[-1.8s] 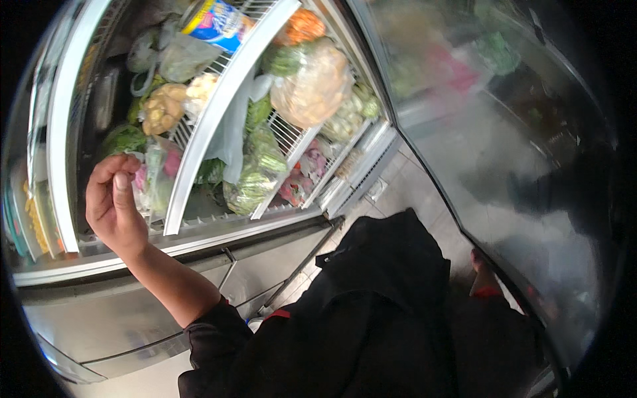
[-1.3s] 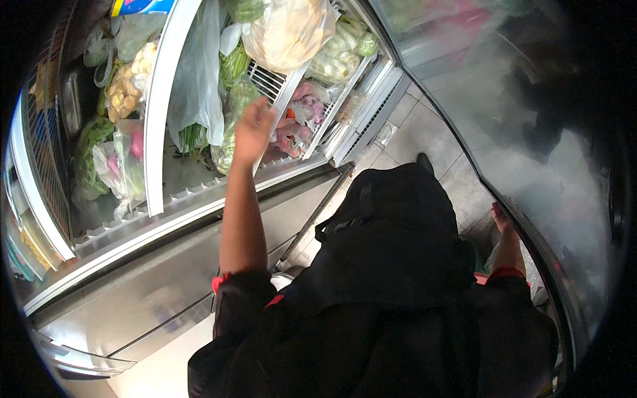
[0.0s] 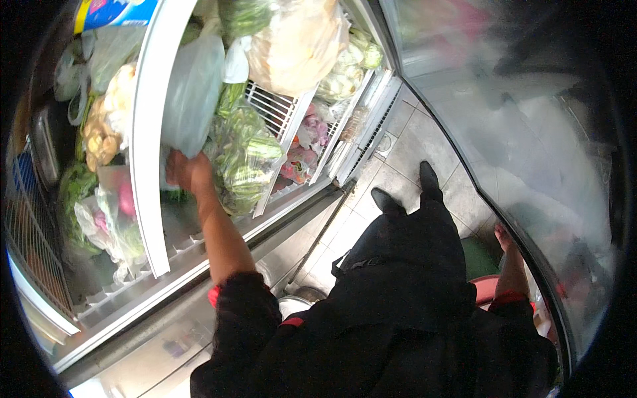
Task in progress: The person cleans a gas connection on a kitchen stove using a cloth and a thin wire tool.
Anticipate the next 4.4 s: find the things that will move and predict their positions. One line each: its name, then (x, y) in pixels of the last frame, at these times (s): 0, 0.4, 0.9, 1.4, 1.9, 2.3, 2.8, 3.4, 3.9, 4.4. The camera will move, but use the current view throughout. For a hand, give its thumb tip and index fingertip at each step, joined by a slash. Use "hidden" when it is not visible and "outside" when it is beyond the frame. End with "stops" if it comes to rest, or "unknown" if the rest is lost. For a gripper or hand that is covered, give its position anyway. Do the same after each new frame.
pale blue plastic bag: (192, 99) (220, 123) hidden hidden hidden hidden hidden hidden hidden (226, 111)
bag of leafy greens: (76, 204) (76, 204) (76, 204) (76, 204) (76, 204) (76, 204) (76, 204) (88, 140) (86, 212) (86, 212)
steel tray with cucumber, onion and lime: (46, 144) (46, 144) (46, 144) (54, 141) (64, 137) (71, 135) (55, 120) stops
left hand: (193, 147)/(177, 142) (214, 172)/(200, 157) (206, 145)/(191, 142) (261, 160)/(233, 150) (321, 245)/(318, 238) (314, 256)/(310, 247) (306, 267)/(300, 252) (322, 259)/(320, 248) (331, 246)/(333, 235) (366, 228)/(378, 225)
right hand: (512, 220)/(504, 220) (509, 222)/(502, 219) (495, 211)/(488, 214) (377, 136)/(375, 121) (59, 136)/(51, 129) (80, 119)/(63, 111) (92, 226)/(71, 209) (57, 142)/(60, 119) (110, 277)/(90, 260) (380, 177)/(387, 171)

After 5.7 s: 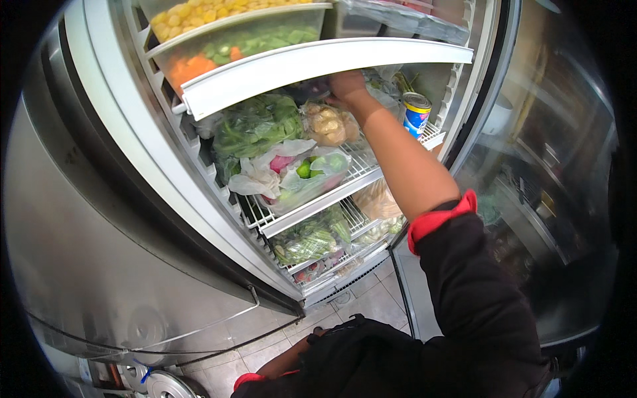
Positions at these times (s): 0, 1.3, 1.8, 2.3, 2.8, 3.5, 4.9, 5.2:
glass refrigerator door: (532, 189) (532, 189) (532, 189) (532, 189) (532, 189) (532, 189) (532, 189) (507, 278)
steel tray with cucumber, onion and lime: (311, 90) (395, 136) (343, 80) (323, 76) (323, 76) hidden hidden hidden
left hand: (343, 326)/(348, 329) (346, 334)/(349, 338) (342, 335)/(346, 340) (344, 332)/(347, 338) (342, 332)/(341, 337) (328, 367)/(307, 352) (317, 348)/(305, 338) (315, 340)/(309, 333)
right hand: (324, 77)/(327, 73) (424, 167)/(421, 153) (351, 78)/(348, 84) (329, 98)/(331, 98) (375, 333)/(378, 334) (362, 374)/(380, 363) (407, 387)/(397, 388) (504, 381)/(500, 370)

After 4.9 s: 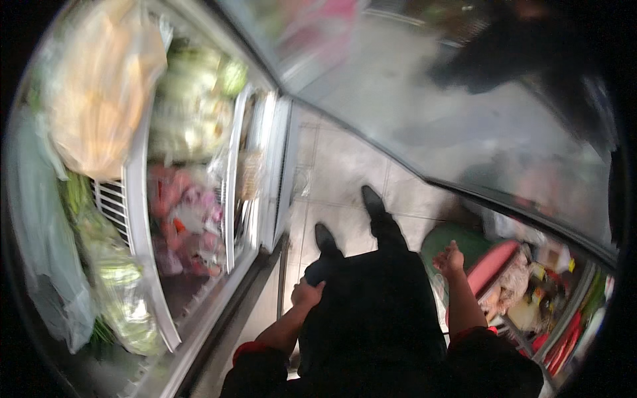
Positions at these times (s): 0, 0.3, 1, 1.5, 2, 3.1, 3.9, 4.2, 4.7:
glass refrigerator door: (438, 95) (442, 7) (173, 49) (167, 83) (167, 83) hidden hidden hidden hidden
left hand: (325, 283)/(305, 280) (313, 285)/(301, 279) (327, 307)/(324, 300) (335, 290)/(329, 283) (342, 214)/(335, 212) (435, 56)/(427, 60) (536, 82)/(532, 83) (543, 100)/(538, 96) (578, 123)/(573, 121)
right hand: (456, 239)/(446, 247) (585, 222)/(570, 194) (454, 329)/(422, 320) (463, 296)/(458, 293) (460, 249)/(459, 251) (511, 133)/(504, 140) (508, 175)/(503, 177) (520, 163)/(514, 167) (554, 152)/(548, 157)

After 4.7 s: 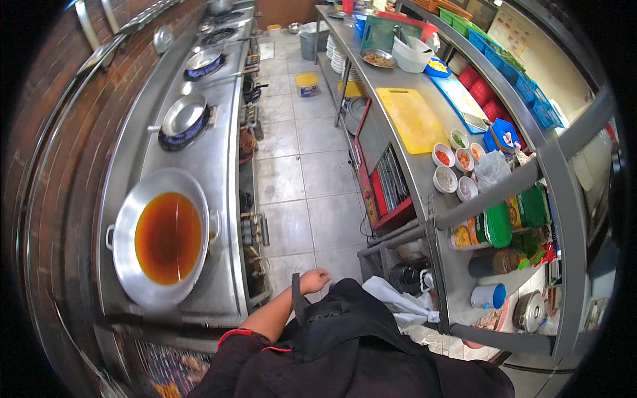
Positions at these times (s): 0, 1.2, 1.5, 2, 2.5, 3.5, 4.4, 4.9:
left hand: (331, 277)/(326, 276) (290, 107)/(290, 112) (296, 86)/(295, 91) (276, 64)/(275, 68) (286, 41)/(286, 44) outside outside outside
right hand: (390, 316)/(392, 314) (345, 133)/(349, 137) (335, 107)/(338, 111) (321, 64)/(324, 68) (324, 77)/(326, 80) (308, 65)/(305, 68) (331, 5)/(332, 8) (331, 4)/(333, 7)

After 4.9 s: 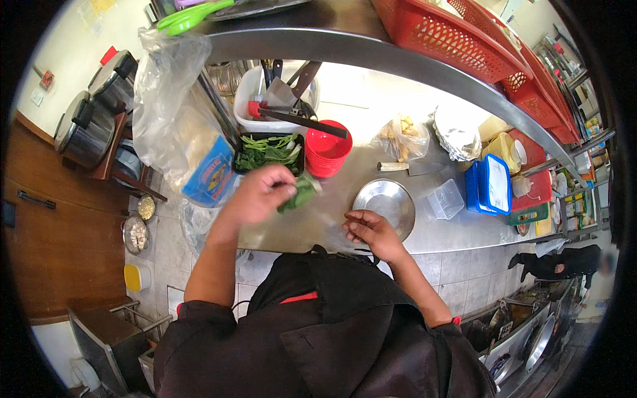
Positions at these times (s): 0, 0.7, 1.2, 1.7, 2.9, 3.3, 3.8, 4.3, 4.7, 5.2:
leafy herb sprig: (299, 193) (278, 158) (278, 158) hidden hidden hidden hidden hidden hidden hidden
branched herb sprig: hidden hidden (276, 125) (308, 159) (332, 199) (340, 203) (332, 187) (348, 188) (324, 174) (253, 143)
plucked herb leaves: hidden hidden hidden hidden hidden hidden (382, 207) (362, 211) (394, 211) (445, 198)
left hand: (292, 191)/(291, 188) (254, 147)/(253, 146) (259, 133)/(259, 125) (279, 153)/(279, 156) (320, 197)/(323, 191) (323, 199)/(325, 196) (314, 185)/(310, 186) (334, 186)/(331, 189) (310, 177)/(307, 179) (238, 140)/(234, 143)
right hand: (351, 224)/(346, 217) (372, 240)/(367, 239) (364, 231)/(359, 230) (353, 202)/(355, 187) (338, 207)/(334, 207) (353, 204)/(349, 204) (389, 194)/(382, 197) (358, 209)/(361, 199) (410, 197)/(409, 195) (457, 198)/(458, 193)

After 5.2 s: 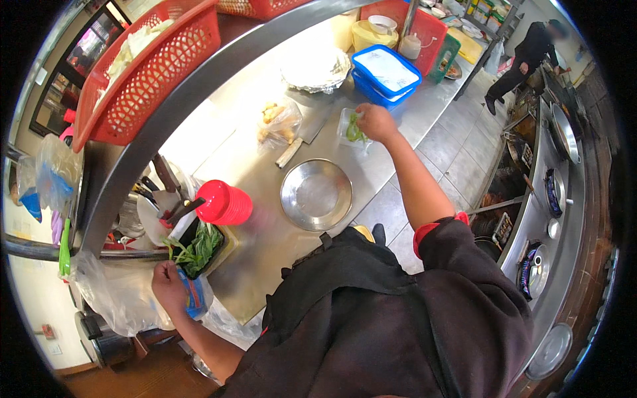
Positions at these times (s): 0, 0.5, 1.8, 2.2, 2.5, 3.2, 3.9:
branched herb sprig: (181, 253) (200, 241) hidden hidden hidden hidden hidden
left hand: (170, 262)/(172, 265) (190, 252)/(186, 249) (405, 182)/(402, 177) (426, 192)/(423, 184) (434, 191)/(431, 183) (411, 196)/(409, 192) (369, 265)/(370, 259)
right hand: (361, 119)/(359, 114) (409, 169)/(406, 168) (423, 266)/(418, 270) (436, 254)/(430, 258) (431, 263)/(425, 269) (419, 263)/(415, 265) (348, 329)/(343, 328)

